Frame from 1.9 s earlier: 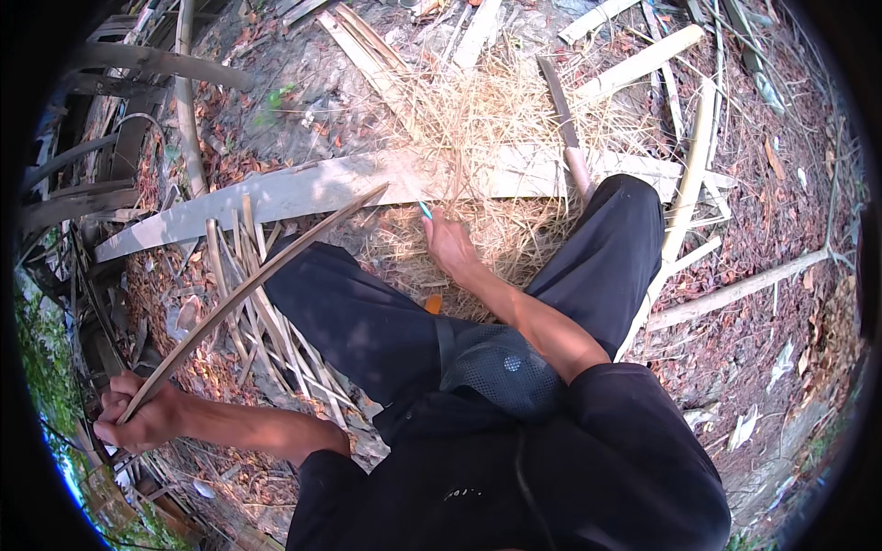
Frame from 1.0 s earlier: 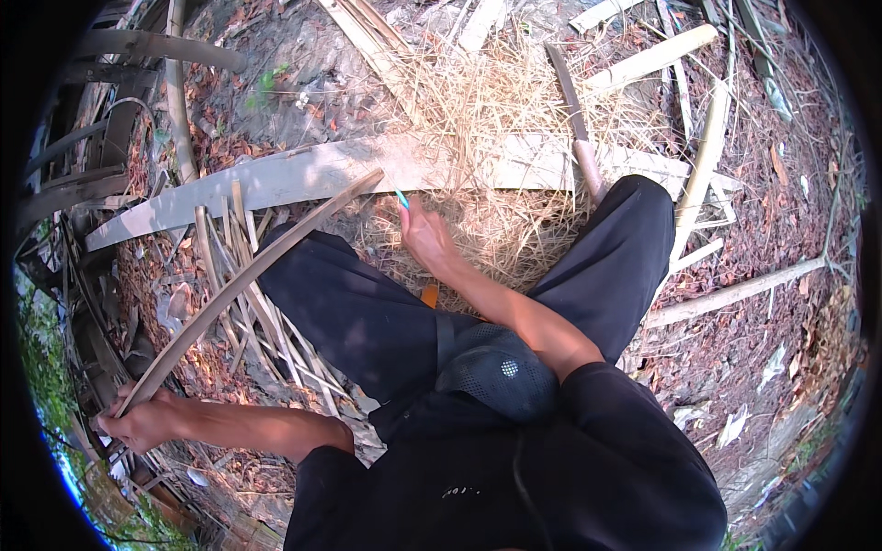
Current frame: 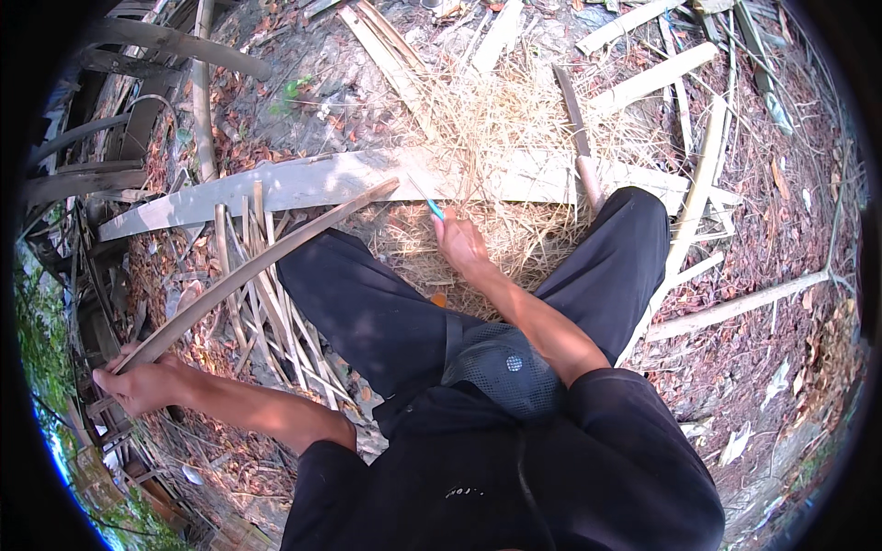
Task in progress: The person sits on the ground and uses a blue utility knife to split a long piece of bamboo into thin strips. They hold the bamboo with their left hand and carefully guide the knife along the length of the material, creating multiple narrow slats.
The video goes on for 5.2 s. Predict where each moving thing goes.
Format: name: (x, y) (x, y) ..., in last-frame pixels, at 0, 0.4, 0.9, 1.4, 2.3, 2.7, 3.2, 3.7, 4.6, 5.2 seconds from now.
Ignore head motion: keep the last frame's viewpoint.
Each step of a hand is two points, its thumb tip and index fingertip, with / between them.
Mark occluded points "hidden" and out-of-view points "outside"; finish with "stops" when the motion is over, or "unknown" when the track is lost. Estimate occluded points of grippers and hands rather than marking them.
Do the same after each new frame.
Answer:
blue utility knife: (434, 208) (397, 211) (437, 199) (418, 205) (313, 239) (335, 241) (349, 257) (432, 241) (386, 191) (409, 198)
narrow bamboo strip: (251, 267) (240, 266) (254, 263) (256, 268) (226, 218) (234, 236) (240, 242) (246, 253) (230, 209) (240, 220)
right hand: (434, 218)/(447, 220) (398, 224)/(412, 220) (435, 211)/(449, 209) (417, 212)/(429, 222) (335, 285)/(345, 264) (357, 272)/(377, 262) (378, 310)/(402, 297) (439, 264)/(456, 256) (395, 207)/(408, 206) (409, 205)/(422, 215)

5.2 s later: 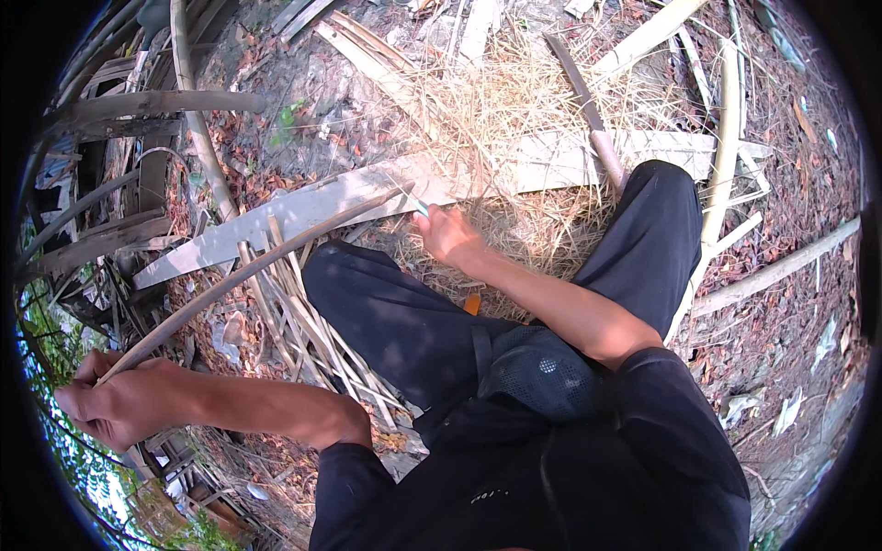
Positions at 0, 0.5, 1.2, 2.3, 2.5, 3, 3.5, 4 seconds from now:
blue utility knife: (420, 208) (451, 219) (446, 213) (523, 197) (548, 177) (579, 77) (757, 138) (765, 379)
narrow bamboo strip: (248, 270) (253, 275) (252, 271) (290, 301) (299, 311) (299, 314) hidden hidden
wide bamboo slat: (477, 28) (477, 28) (477, 28) (477, 28) (477, 28) (477, 28) (477, 28) (483, 9)
left hand: (60, 389)/(94, 372) (67, 405)/(108, 396) (73, 394)/(98, 377) (279, 419)/(283, 413) (290, 414)/(296, 412) (305, 399)/(304, 411) (364, 95)/(360, 95) (481, 65)/(462, 64)
right hand: (422, 215)/(439, 222) (452, 226)/(466, 226) (441, 224)/(456, 223) (523, 215)/(542, 228) (549, 192)/(565, 203) (562, 97)/(577, 107) (731, 138)/(730, 159) (756, 369)/(748, 381)

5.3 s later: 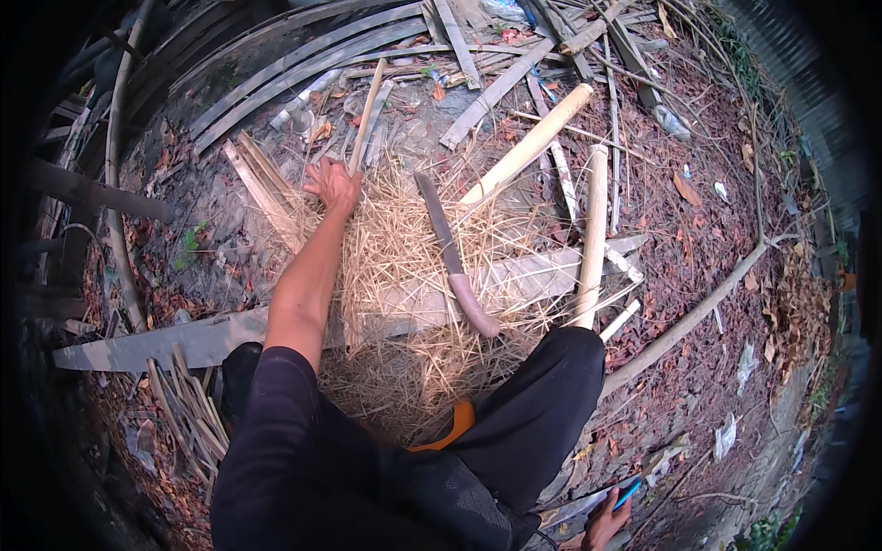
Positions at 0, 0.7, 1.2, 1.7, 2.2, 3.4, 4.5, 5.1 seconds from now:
blue utility knife: (628, 492) (606, 370) (274, 190) (267, 168) (190, 123) (577, 123) (317, 379) (375, 318)
wide bamboo slat: (367, 121) (208, 49) (229, 165) (219, 259) (90, 276) (91, 397) (195, 527) (140, 539)
pile of bamboo shavings: (400, 259) (400, 259) (400, 259) (400, 259) (400, 259) (400, 259) (400, 259) (365, 253)
left hand: (360, 175)/(344, 171) (211, 21)/(205, 33) (170, 98)/(155, 67) (175, 375)/(165, 352) unknown
right hand: (611, 489)/(613, 495) (571, 379)/(568, 384) (249, 228)/(280, 207) (236, 181)/(251, 200) (136, 209)/(175, 170) (578, 126)/(569, 141) (339, 392)/(353, 384) (385, 331)/(396, 323)

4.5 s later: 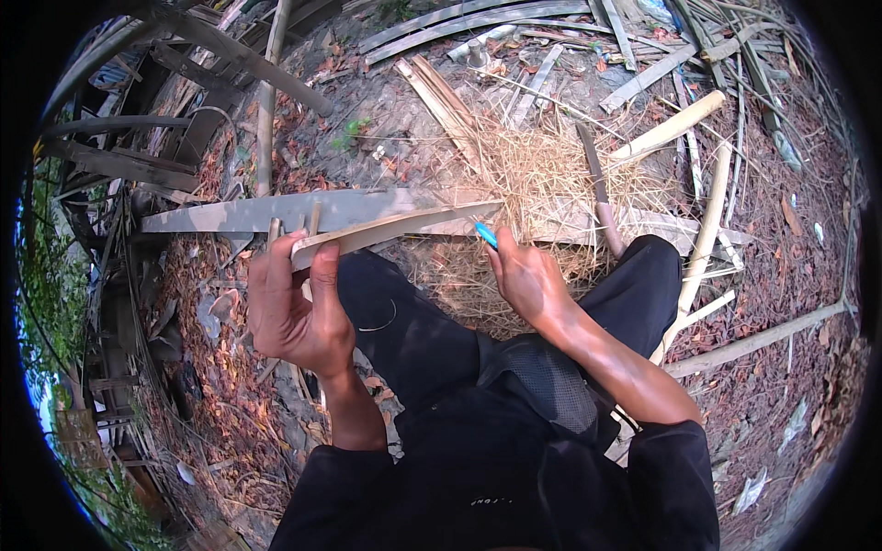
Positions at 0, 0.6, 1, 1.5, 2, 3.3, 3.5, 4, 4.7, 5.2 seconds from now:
blue utility knife: (484, 233) (521, 228) (547, 184) (519, 177) (517, 156) (425, 228) (435, 256) (418, 234) (404, 247) (398, 246)
wide bamboo slat: (393, 226) (274, 229) (345, 238) (366, 232) (337, 240) (389, 220) (391, 223) (384, 210) (384, 207) (378, 217)
pile of bamboo shavings: (535, 179) (526, 174) (533, 173) (540, 161) (532, 167) (545, 146) stops
left hand: (326, 245)/(300, 231) (160, 317)/(137, 310) (262, 256)/(234, 243) (286, 257)/(265, 245) (270, 269)/(248, 261) (339, 224)/(327, 204) (329, 227)/(312, 208) (315, 224)/(290, 206) (290, 229)/(272, 206) (275, 229)/(264, 213)
right hand: (500, 249)/(513, 247) (527, 241)/(536, 239) (545, 194)/(559, 194) (496, 198)/(529, 184) (524, 173)/(538, 166) (429, 270)/(445, 252) (449, 279)/(465, 270) (424, 279)/(449, 266) (420, 292)/(432, 273) (425, 276)/(447, 269)

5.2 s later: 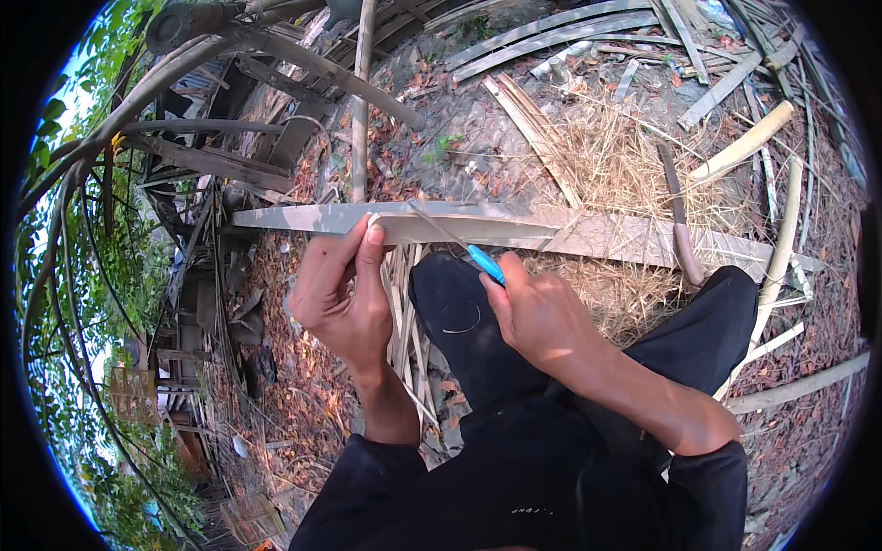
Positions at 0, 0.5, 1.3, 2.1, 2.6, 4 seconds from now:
blue utility knife: (478, 256) (470, 254) (443, 250) (455, 248) (549, 267) (448, 244)
right hand: (501, 285)/(521, 280) (490, 289)/(517, 283) (476, 308)/(485, 284) (474, 293)/(491, 286) (559, 292)/(570, 292) (481, 284)/(496, 271)

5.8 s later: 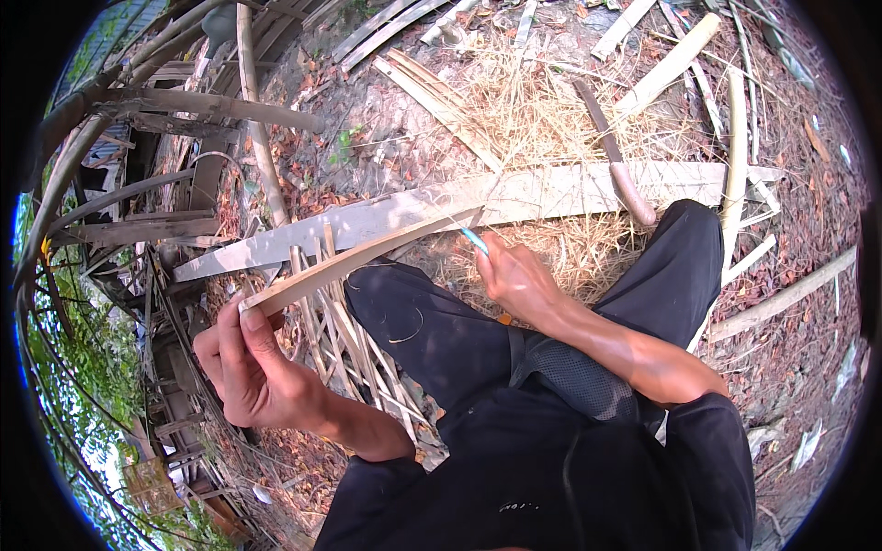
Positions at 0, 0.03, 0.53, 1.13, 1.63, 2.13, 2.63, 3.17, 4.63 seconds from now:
blue utility knife: (471, 237) (463, 232) (468, 229) (477, 218) (475, 221) (487, 209) (478, 224) (494, 210) (492, 219)
left hand: (240, 311)/(230, 296) (239, 310)/(230, 295) (234, 303)/(222, 288) (244, 282)/(234, 268) (243, 295)/(230, 279) (223, 279)/(213, 263) (239, 309)/(231, 289) (229, 284)/(214, 267) (241, 322)/(229, 303)
right hand: (476, 256)/(485, 253) (470, 255)/(479, 251) (480, 246)/(491, 243) (482, 225)/(481, 232) (481, 237)/(492, 234) (493, 218)/(495, 233) (488, 244)/(499, 243) (500, 225)/(507, 220) (501, 235)/(511, 235)

